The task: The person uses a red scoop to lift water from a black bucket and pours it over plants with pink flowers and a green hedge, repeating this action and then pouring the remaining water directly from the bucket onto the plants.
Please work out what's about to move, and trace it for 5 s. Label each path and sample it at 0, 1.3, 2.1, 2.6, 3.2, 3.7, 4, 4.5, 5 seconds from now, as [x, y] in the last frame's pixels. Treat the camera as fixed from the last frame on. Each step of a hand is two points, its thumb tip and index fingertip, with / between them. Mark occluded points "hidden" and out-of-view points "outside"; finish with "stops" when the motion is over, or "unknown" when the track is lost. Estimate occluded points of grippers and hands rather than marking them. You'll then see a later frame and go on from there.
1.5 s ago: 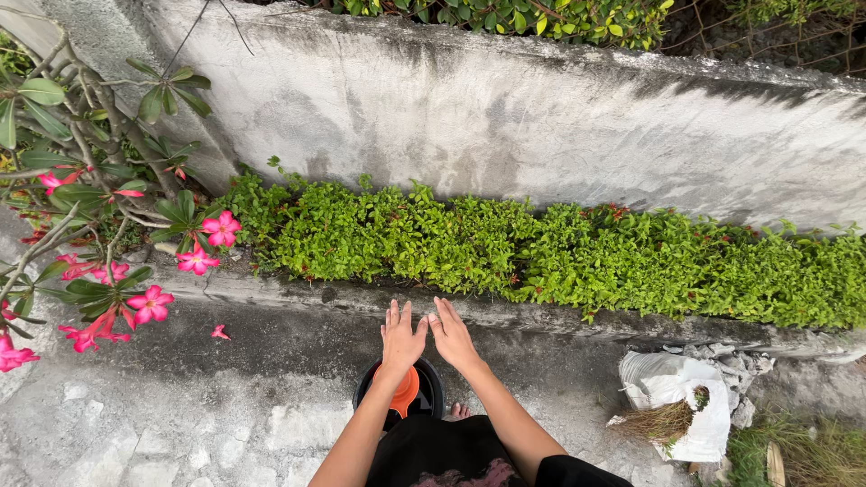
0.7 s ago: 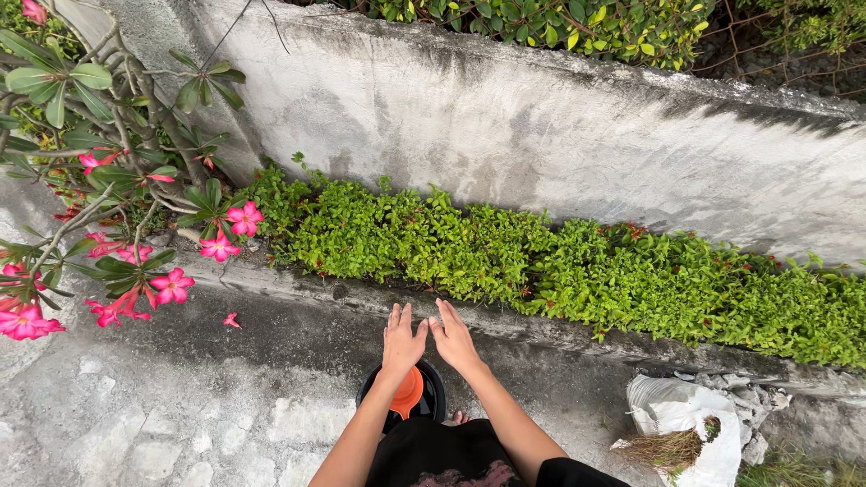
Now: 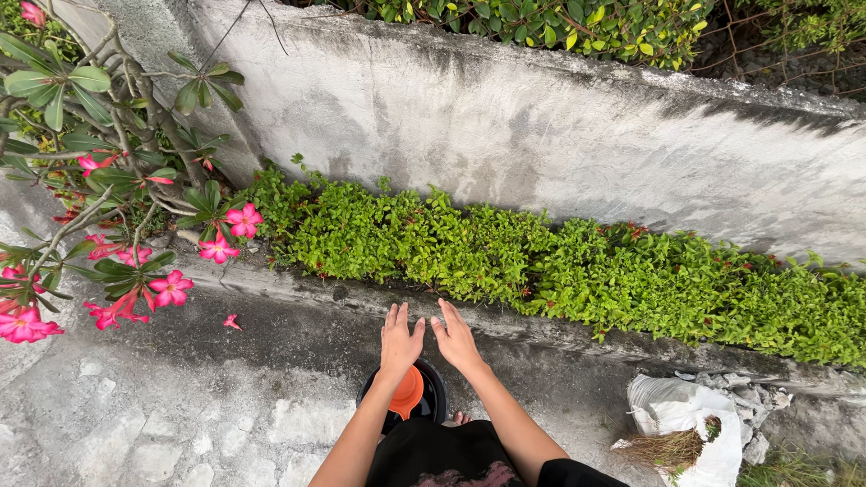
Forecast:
red-orange plastic scoop: [407, 392] [407, 392] [407, 392] [407, 392] [401, 394] [389, 410] [407, 413] [483, 321] [625, 246]
left hand: [421, 321]/[403, 303] [431, 317]/[420, 327] [403, 372]/[389, 387] [406, 437]/[396, 423] [390, 432]/[384, 420] [382, 430]/[379, 419] [377, 410]/[372, 412] [434, 310]/[439, 319] [559, 240]/[558, 235]
right hand: [434, 318]/[442, 299] [450, 310]/[458, 321] [426, 368]/[424, 374] [411, 439]/[417, 431] [403, 428]/[409, 432] [391, 433]/[394, 436] [415, 447]/[411, 447] [494, 370]/[490, 370] [622, 288]/[613, 284]

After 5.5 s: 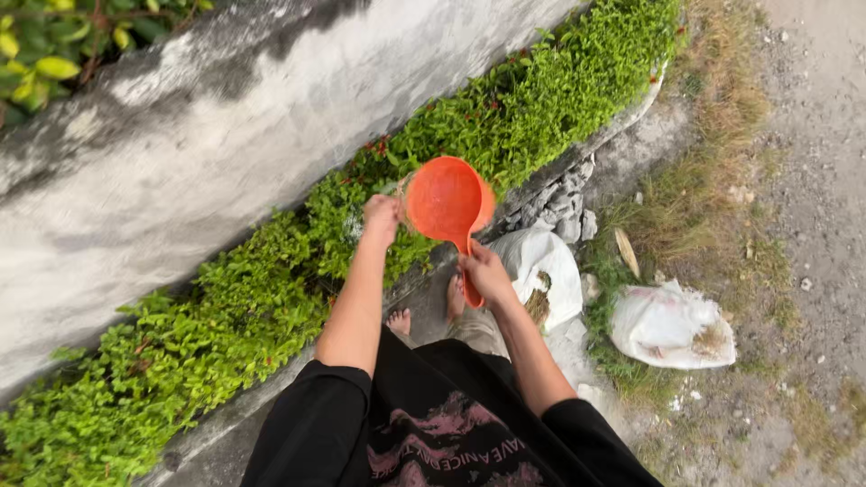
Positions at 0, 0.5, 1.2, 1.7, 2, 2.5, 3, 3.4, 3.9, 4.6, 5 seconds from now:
red-orange plastic scoop: [449, 206] [578, 103] outside outside [489, 39] [287, 203] [229, 290] [139, 366] outside outside [151, 338]
left hand: [398, 195]/[392, 194] [500, 116]/[498, 122] [573, 46]/[569, 40] [495, 51]/[500, 54] [406, 109]/[405, 112] [258, 235]/[263, 237] [205, 316]/[204, 324] [137, 362]/[154, 364] outside [26, 412]/[42, 413] [197, 309]/[190, 314]
right hand: [461, 256]/[456, 244] [564, 172]/[563, 153] [671, 69]/[660, 64] [606, 81]/[596, 62] [520, 108]/[506, 96] [361, 232]/[340, 217] [297, 291]/[287, 288] [225, 361]/[208, 356] outside [69, 445]/[72, 417] [235, 372]/[223, 335]

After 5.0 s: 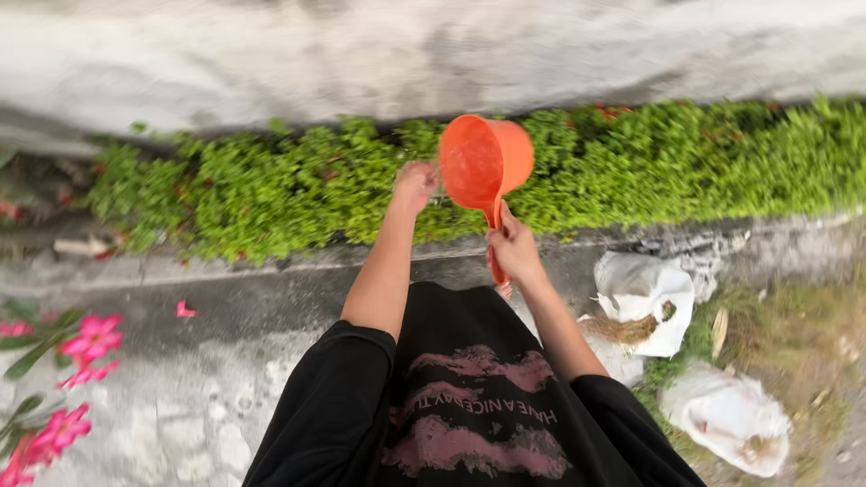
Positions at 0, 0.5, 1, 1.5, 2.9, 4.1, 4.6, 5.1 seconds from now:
red-orange plastic scoop: [484, 166] [709, 198] [822, 227] outside [861, 168] [397, 339] [375, 348] [267, 442]
black bucket: [376, 357] [376, 357] [376, 357] [376, 357] [376, 357] [389, 358] [373, 367] [263, 467]
left hand: [430, 162]/[423, 162] [603, 161]/[593, 178] [737, 179]/[740, 184] outside/[841, 174] [604, 248]/[576, 240] [384, 384]/[377, 389] [369, 400]/[363, 396] outside
right hand: [490, 234]/[494, 198] [678, 255]/[691, 227] [769, 267]/[785, 257] outside [792, 226]/[804, 207] [418, 340]/[416, 332] [398, 348]/[399, 345] [293, 441]/[294, 431]

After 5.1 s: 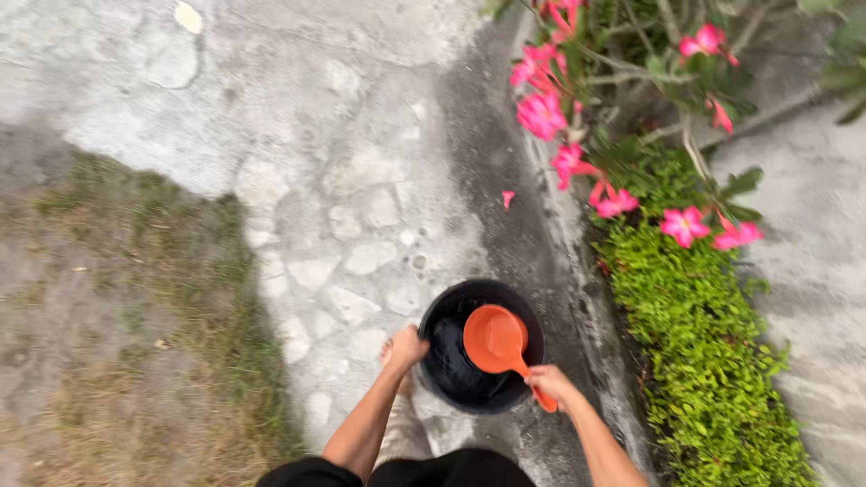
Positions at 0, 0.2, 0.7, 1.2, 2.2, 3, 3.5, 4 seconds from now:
red-orange plastic scoop: [497, 341] [465, 274] [427, 85] outside outside outside outside outside
black bucket: [480, 346] [444, 273] [400, 70] outside outside outside stops
left hand: [430, 333]/[417, 327] [388, 270]/[380, 266] [337, 79]/[329, 80] outside outside outside outside outside
right hand: [518, 375]/[514, 369] [490, 311]/[486, 306] [450, 119]/[446, 122] outside outside outside outside outside

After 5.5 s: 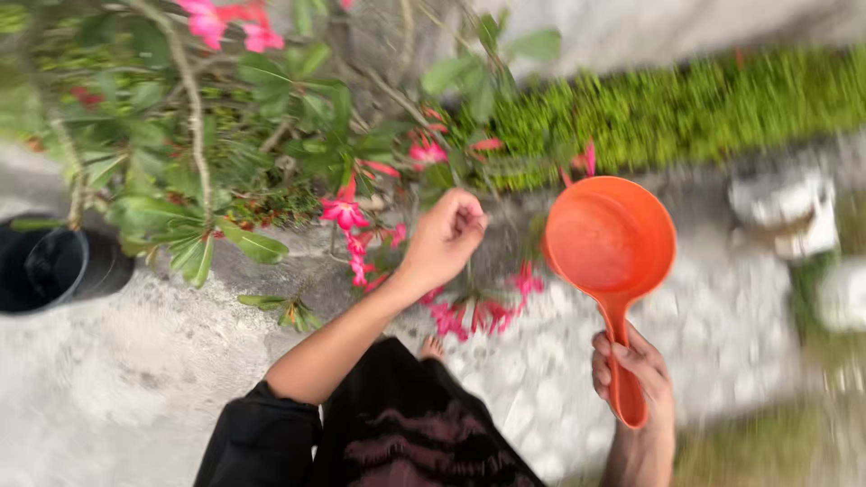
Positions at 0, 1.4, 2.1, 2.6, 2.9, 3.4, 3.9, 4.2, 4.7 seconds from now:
red-orange plastic scoop: [610, 249] outside outside outside outside outside outside outside [609, 158]
left hand: [483, 223]/[474, 216] [403, 9]/[417, 11] [387, 20]/[390, 26] [383, 29]/[387, 32] [387, 44]/[388, 47] [380, 58]/[386, 56] [361, 44]/[380, 51] [348, 30]/[371, 45] [363, 179]/[389, 156]
right hand: [622, 348]/[601, 318] [483, 55]/[470, 39] [481, 61]/[466, 42] [488, 51]/[470, 32] [467, 70]/[473, 39] [476, 81]/[467, 59] [461, 65]/[476, 22] [532, 74]/[513, 49] [636, 254]/[608, 221]

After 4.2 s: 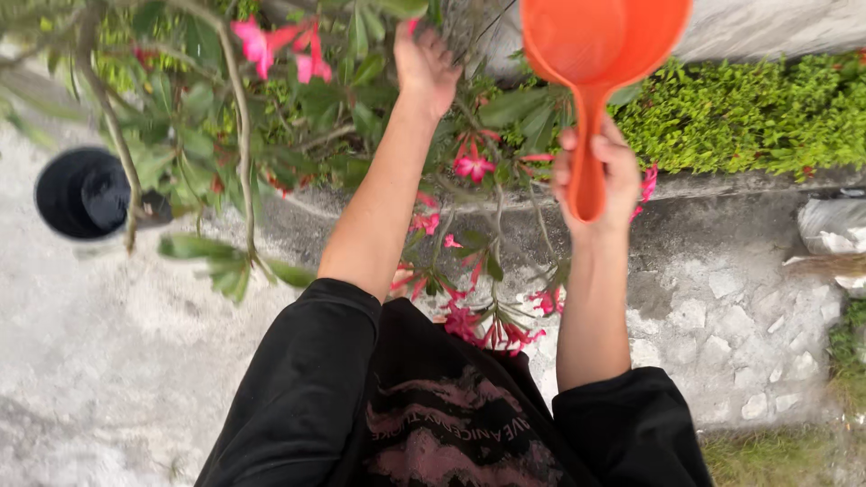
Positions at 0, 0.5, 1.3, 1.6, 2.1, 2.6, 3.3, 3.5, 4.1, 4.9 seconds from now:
red-orange plastic scoop: [599, 38] [666, 236] [523, 395] [461, 369] [365, 329] [155, 270] [143, 192] [111, 203] [52, 264] [244, 380]
left hand: [408, 20]/[432, 29] [400, 214]/[430, 183] [389, 295]/[405, 292] [377, 305]/[386, 299] [255, 326]/[280, 310] [79, 321]/[111, 304] [56, 228]/[82, 225] [50, 243]/[75, 240] [26, 235]/[45, 228] [281, 283]/[297, 282]
right hand: [601, 140]/[587, 99] [668, 340]/[648, 295] [530, 407]/[528, 409] [476, 304]/[475, 297] [369, 344]/[366, 347] [188, 302]/[183, 286] [148, 220]/[156, 211] [126, 224]/[128, 218] [50, 330]/[75, 307] [204, 447]/[235, 416]

